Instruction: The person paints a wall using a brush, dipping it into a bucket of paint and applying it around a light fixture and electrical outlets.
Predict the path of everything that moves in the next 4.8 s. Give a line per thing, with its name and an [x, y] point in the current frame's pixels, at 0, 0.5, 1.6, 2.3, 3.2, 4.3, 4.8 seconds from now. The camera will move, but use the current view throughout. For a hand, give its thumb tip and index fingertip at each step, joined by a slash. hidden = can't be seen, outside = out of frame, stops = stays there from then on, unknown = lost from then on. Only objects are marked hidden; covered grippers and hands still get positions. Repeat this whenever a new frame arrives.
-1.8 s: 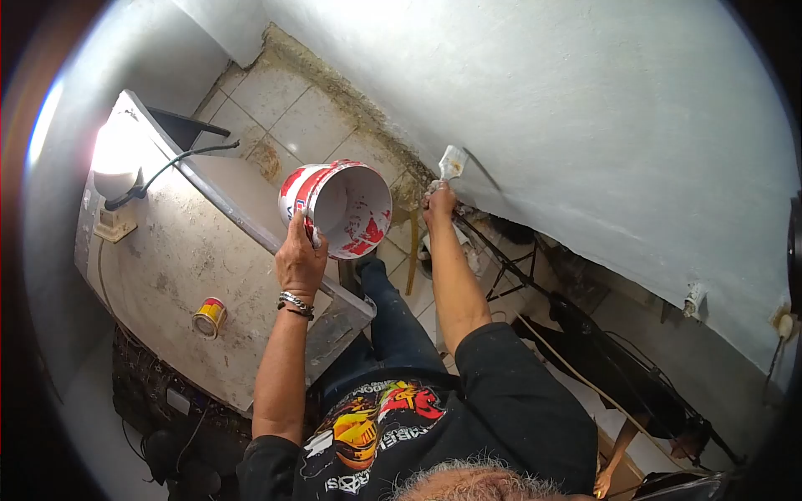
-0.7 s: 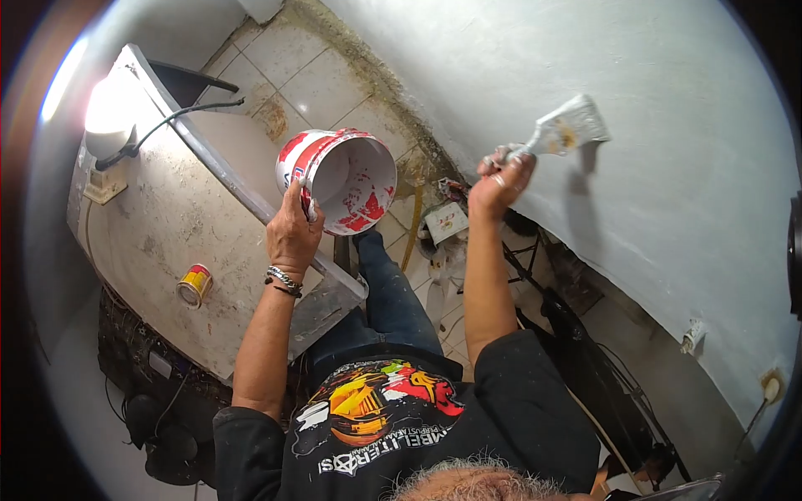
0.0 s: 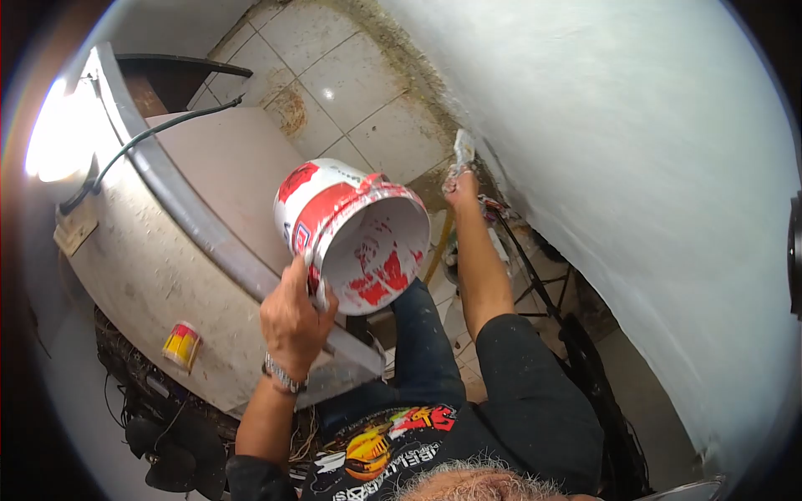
red and white paint bucket: [352, 234] [355, 216] [333, 268] [362, 362] [231, 202] [263, 155] [268, 152]
paint-covered flat paintbrush: [461, 157] [466, 152] [478, 316] [481, 439] [413, 93] [391, 11] [363, 6]
left hand: [324, 286]/[301, 250] [318, 291]/[302, 254] [326, 303]/[301, 266] [336, 365]/[311, 337] [244, 231]/[231, 205] [257, 230]/[256, 189] [257, 220]/[257, 189]
right hand: [463, 164]/[453, 167] [466, 159]/[458, 160] [481, 337]/[467, 338] [473, 451]/[465, 449] [408, 107]/[401, 103] [369, 22]/[376, 22] [354, 10]/[350, 6]

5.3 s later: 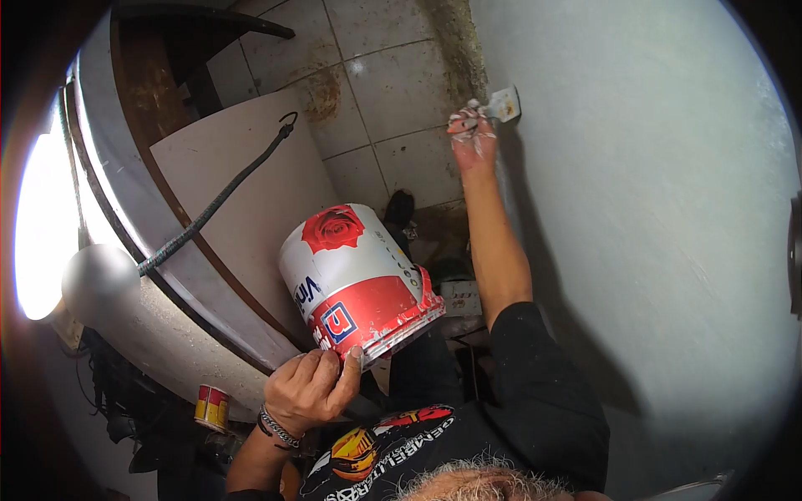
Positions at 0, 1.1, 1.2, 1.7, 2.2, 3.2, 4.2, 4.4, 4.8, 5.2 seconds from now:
red and white paint bucket: [358, 284] [358, 285] [357, 287] [354, 291] [354, 286] [351, 335] [352, 390] [350, 392] [369, 416] outside
paint-covered flat paintbrush: [493, 110] [513, 81] [548, 100] [496, 47] [480, 37] [510, 64] [726, 441] [634, 353] outside outside
left hand: [346, 370]/[354, 349] [345, 370]/[355, 350] [345, 371]/[354, 352] [347, 376]/[350, 351] [346, 371]/[354, 354] [341, 382]/[351, 365] [351, 392]/[347, 391] [349, 392]/[347, 391] [350, 410]/[342, 412] [380, 496]/outside
right hand: [478, 109]/[476, 106] [501, 74]/[500, 62] [533, 103]/[529, 90] [464, 44]/[473, 43] [455, 39]/[456, 38] [477, 81]/[472, 74] [702, 442]/[716, 416] [604, 365]/[611, 330] outside outside

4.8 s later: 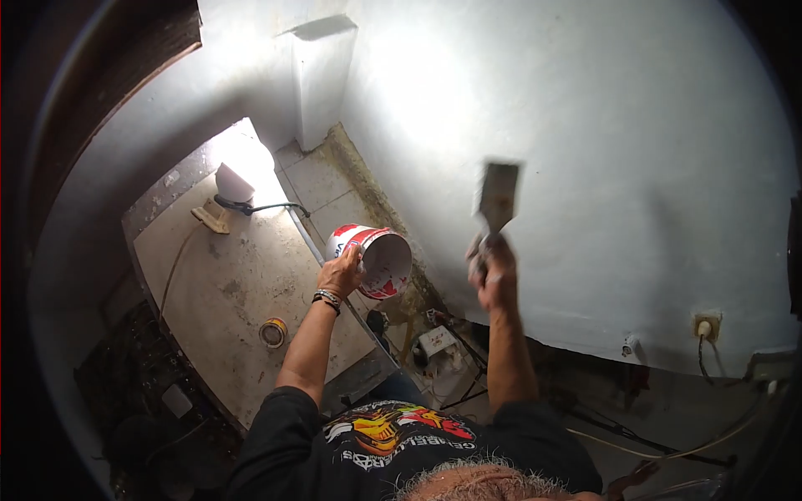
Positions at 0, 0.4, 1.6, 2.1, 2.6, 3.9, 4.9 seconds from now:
red and white paint bucket: [371, 261] [403, 274] [467, 362] [486, 358] [530, 352] [530, 351] [542, 347]
paint-covered flat paintbrush: [495, 213] [467, 321] hidden [482, 362] [533, 364] [538, 369] [556, 369]
left hand: [363, 270]/[358, 250] [389, 283]/[384, 259] [452, 383]/[467, 372] [463, 362]/[462, 342] [505, 346]/[501, 327] [507, 345]/[506, 328] [517, 340]/[516, 324]
right hand: [489, 240]/[480, 241] [476, 346]/[473, 348] [444, 356]/[451, 342] [494, 379]/[490, 375] [528, 395]/[528, 385] [522, 396]/[530, 385] [541, 396]/[548, 387]

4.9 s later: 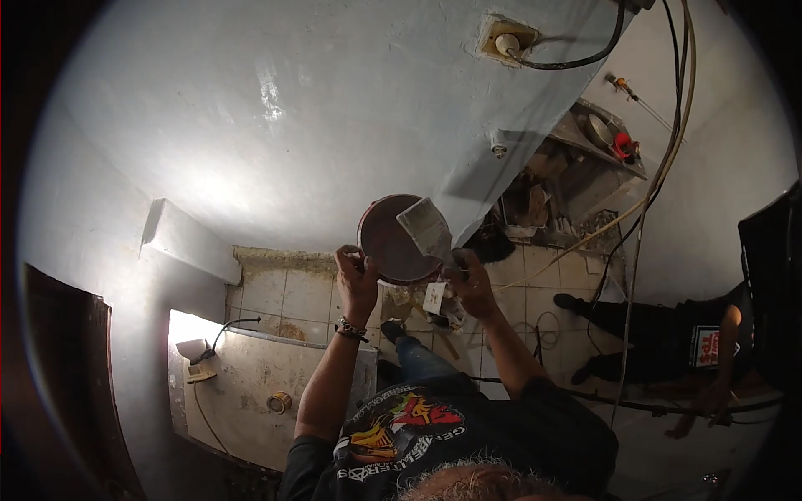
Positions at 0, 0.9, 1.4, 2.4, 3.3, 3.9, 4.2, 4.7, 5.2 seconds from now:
red and white paint bucket: [403, 239] [413, 227] [397, 239] [383, 271] [370, 239] [374, 297] [376, 297] [368, 301] [359, 301]
paint-covered flat paintbrush: [432, 240] [476, 184] [427, 242] [427, 228] [389, 186] [399, 298] [406, 289] [420, 256] [399, 151]
left hand: [372, 258]/[357, 250] [378, 247]/[364, 238] [366, 256]/[349, 245] [356, 291]/[341, 284] [343, 264]/[327, 256] [352, 318]/[338, 308] [354, 315]/[340, 306] [348, 323]/[333, 315] [341, 326]/[326, 318]
right hand: [445, 274]/[449, 259] [483, 223]/[475, 209] [456, 263]/[450, 268] [448, 256]/[437, 251] [405, 218]/[405, 216] [421, 308]/[419, 317] [419, 311]/[415, 311] [433, 278]/[426, 281] [407, 170]/[398, 174]

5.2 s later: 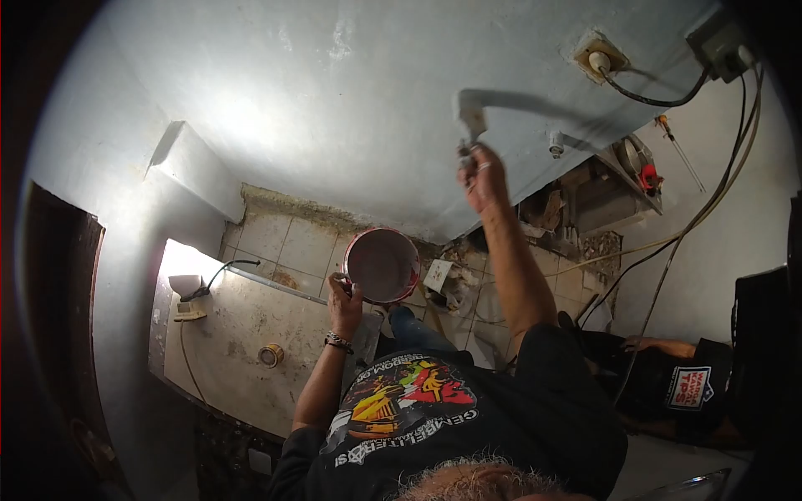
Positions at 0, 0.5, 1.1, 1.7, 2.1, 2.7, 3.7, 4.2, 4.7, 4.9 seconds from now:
red and white paint bucket: [382, 264] [376, 262] [377, 265] [367, 262] [370, 258] [372, 257] [370, 257] [375, 262] [369, 264] [360, 266]
paint-covered flat paintbrush: [471, 125] [499, 73] [457, 119] [492, 122] [554, 52] [456, 53] [456, 44] [439, 108] outside [422, 62]
left hand: [358, 286]/[343, 275] [353, 285]/[338, 275] [354, 286]/[338, 275] [344, 284]/[328, 275] [345, 282]/[329, 273] [349, 280]/[331, 270] [344, 281]/[329, 272] [350, 285]/[334, 276] [345, 290]/[328, 283] [339, 293]/[322, 285]
right hand: [474, 145]/[464, 146] [506, 102]/[493, 102] [459, 131]/[449, 138] [494, 134]/[486, 140] [551, 94]/[541, 96] [456, 90]/[459, 91] [448, 79]/[447, 80] [432, 123]/[427, 128] outside [417, 94]/[409, 100]

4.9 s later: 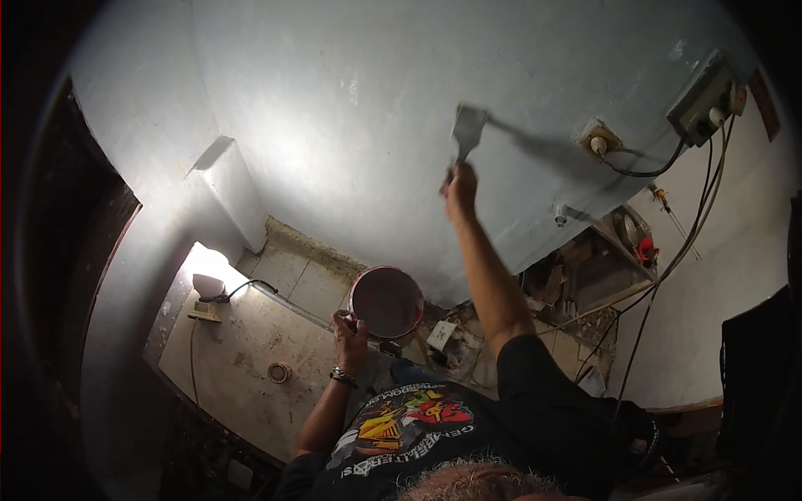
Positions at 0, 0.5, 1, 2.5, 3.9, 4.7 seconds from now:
red and white paint bucket: [386, 302] [380, 299] [385, 298] [426, 281] [434, 296] [432, 294]
paint-covered flat paintbrush: [465, 138] [469, 104] [545, 99] [587, 143] [594, 149] [629, 140]
left hand: [364, 322]/[349, 313] [356, 319]/[342, 311] [360, 319]/[346, 309] [399, 299]/[386, 286] [407, 309]/[396, 295] [403, 307]/[394, 291]
right hand: [457, 163]/[451, 167] [459, 129]/[453, 136] [533, 125]/[528, 128] [574, 167]/[569, 168] [606, 180]/[604, 183] [648, 159]/[656, 160]

